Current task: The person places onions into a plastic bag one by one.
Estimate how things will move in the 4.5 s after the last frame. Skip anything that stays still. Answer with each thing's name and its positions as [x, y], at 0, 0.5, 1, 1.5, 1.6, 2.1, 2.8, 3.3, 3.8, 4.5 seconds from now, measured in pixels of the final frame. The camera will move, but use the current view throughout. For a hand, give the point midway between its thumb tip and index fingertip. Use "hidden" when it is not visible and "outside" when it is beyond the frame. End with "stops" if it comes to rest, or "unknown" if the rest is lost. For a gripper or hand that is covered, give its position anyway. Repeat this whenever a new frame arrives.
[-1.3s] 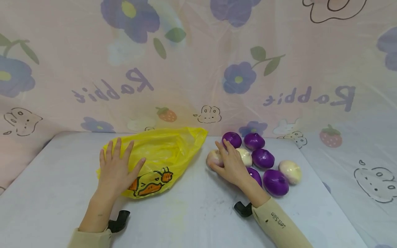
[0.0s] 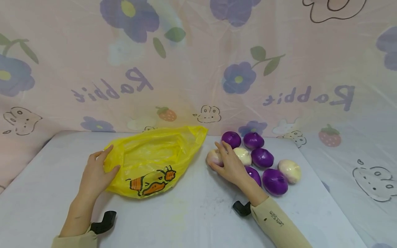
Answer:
pinkish white onion: [215, 158] [215, 159] [216, 157] [221, 147] [221, 145] [221, 135] [204, 126] [187, 131] [176, 143] [175, 155]
left hand: [115, 158] [114, 160] [114, 159] [115, 159] [115, 159] [116, 159] [118, 158] [120, 157] [121, 157] [124, 157]
right hand: [215, 154] [215, 157] [216, 156] [221, 146] [222, 144] [222, 133] [203, 124] [185, 130] [175, 143] [174, 154]

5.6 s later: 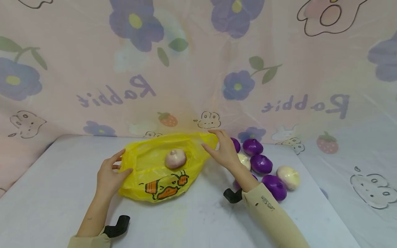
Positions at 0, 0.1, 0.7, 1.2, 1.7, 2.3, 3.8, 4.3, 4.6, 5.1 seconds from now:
small purple onion: [234, 145] [234, 145] [234, 145] [227, 146] [225, 144] [224, 142] [219, 124] [202, 124] [193, 128] [186, 135]
right hand: [207, 138] [211, 136] [227, 131] [232, 134] [229, 139] [228, 137] [224, 118] [207, 118] [198, 123] [189, 132]

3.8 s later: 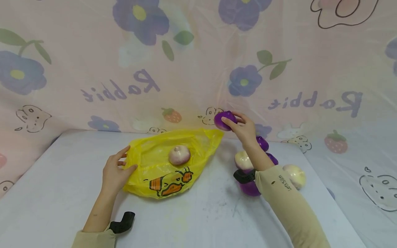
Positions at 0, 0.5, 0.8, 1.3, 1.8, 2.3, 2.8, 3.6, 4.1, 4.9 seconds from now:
small purple onion: [225, 121] [208, 121] [198, 125] [191, 133] [189, 140] [184, 144] stops
right hand: [230, 115] [212, 115] [202, 120] [193, 129] [190, 135] [186, 140] [183, 142] [192, 134] [205, 129] [230, 135]

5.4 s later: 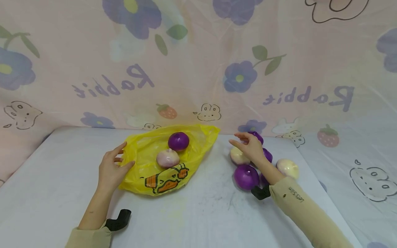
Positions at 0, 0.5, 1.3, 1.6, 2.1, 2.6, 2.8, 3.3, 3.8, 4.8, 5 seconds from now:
cream white onion: [239, 155] [239, 155] [238, 154] [235, 146] [232, 129] [218, 124] [211, 125] [193, 129] [186, 137] [182, 150] [182, 153]
right hand: [235, 138] [238, 147] [236, 152] [234, 144] [233, 127] [218, 122] [211, 122] [192, 128] [184, 135] [182, 150] [181, 153]

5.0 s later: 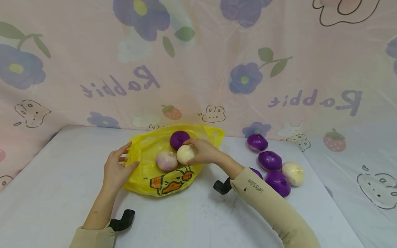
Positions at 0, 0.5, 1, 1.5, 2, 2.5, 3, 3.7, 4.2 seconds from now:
right hand: [186, 154] [184, 157] [186, 147] [190, 142] [211, 132] [227, 137] [235, 146] [240, 162] [243, 170]

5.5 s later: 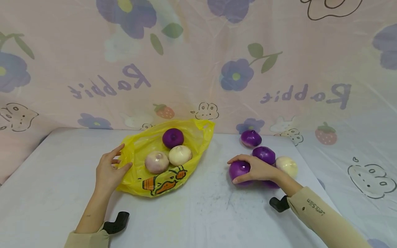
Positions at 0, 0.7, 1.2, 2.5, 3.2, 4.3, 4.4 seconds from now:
large purple onion: [241, 173] [235, 162] [225, 151] [188, 139] [171, 137] [151, 139] [151, 140]
right hand: [233, 173] [227, 161] [217, 151] [179, 135] [163, 134] [146, 134] [146, 134]

